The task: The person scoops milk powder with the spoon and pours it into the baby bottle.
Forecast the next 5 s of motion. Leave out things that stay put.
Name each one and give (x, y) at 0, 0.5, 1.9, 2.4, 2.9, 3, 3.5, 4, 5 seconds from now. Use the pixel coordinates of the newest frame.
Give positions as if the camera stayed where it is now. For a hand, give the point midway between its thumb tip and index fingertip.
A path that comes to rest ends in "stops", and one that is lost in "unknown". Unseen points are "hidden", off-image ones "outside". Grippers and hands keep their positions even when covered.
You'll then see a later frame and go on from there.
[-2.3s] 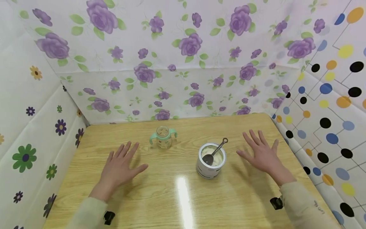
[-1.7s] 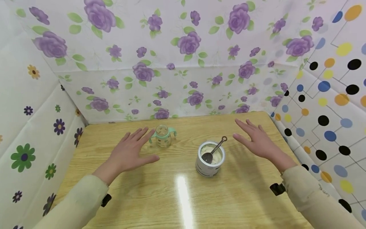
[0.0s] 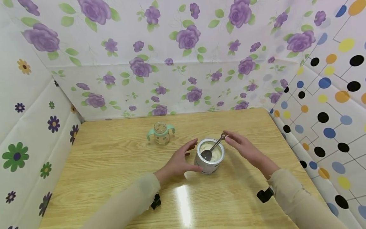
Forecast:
dark brown spoon: (213, 148) (213, 147) (210, 146) (210, 146) (214, 146) (215, 147) (215, 146) (215, 146) (215, 138)
right hand: (222, 134) (220, 137) (210, 135) (212, 137) (217, 136) (219, 136) (218, 135) (217, 136) (216, 131)

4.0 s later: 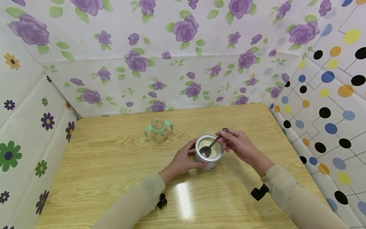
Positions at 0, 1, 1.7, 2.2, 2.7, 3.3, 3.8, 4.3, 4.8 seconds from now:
dark brown spoon: (213, 143) (214, 135) (217, 147) (216, 147) (218, 144) stops
right hand: (216, 133) (215, 128) (218, 140) (218, 139) (224, 138) stops

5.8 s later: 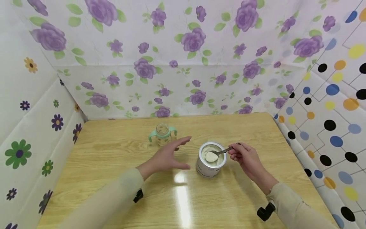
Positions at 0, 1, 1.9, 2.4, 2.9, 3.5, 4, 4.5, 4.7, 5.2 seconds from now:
dark brown spoon: (222, 152) (222, 152) (221, 151) (221, 151) (221, 152) (221, 151) (222, 149) (223, 138) (217, 129) (191, 115)
left hand: (188, 150) (161, 131) stops
right hand: (228, 144) (227, 145) (226, 145) (226, 145) (227, 145) (227, 144) (228, 143) (230, 132) (225, 123) (200, 109)

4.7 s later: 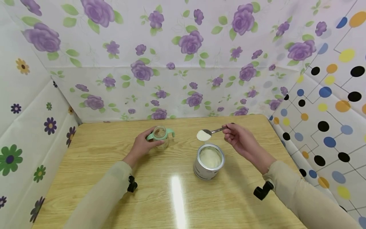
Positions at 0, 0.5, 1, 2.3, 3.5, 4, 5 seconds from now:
dark brown spoon: (215, 131) (189, 117) (174, 118) (165, 125) (165, 128) (167, 125) (199, 121)
right hand: (222, 125) (197, 111) (180, 111) (165, 120) (165, 127) (168, 121) (207, 115)

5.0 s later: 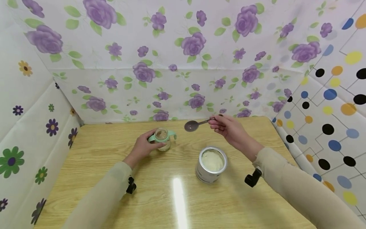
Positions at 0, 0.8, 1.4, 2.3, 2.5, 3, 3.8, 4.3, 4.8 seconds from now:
dark brown spoon: (201, 123) (224, 147) (224, 151) (224, 153) (225, 154) (225, 154) (216, 157) (218, 160) (221, 157)
left hand: (161, 135) (162, 135) (166, 131) (199, 154) (202, 156) (205, 158) stops
right hand: (209, 117) (230, 139) (230, 145) (228, 148) (229, 150) (228, 153) (217, 154) (220, 155) (228, 151)

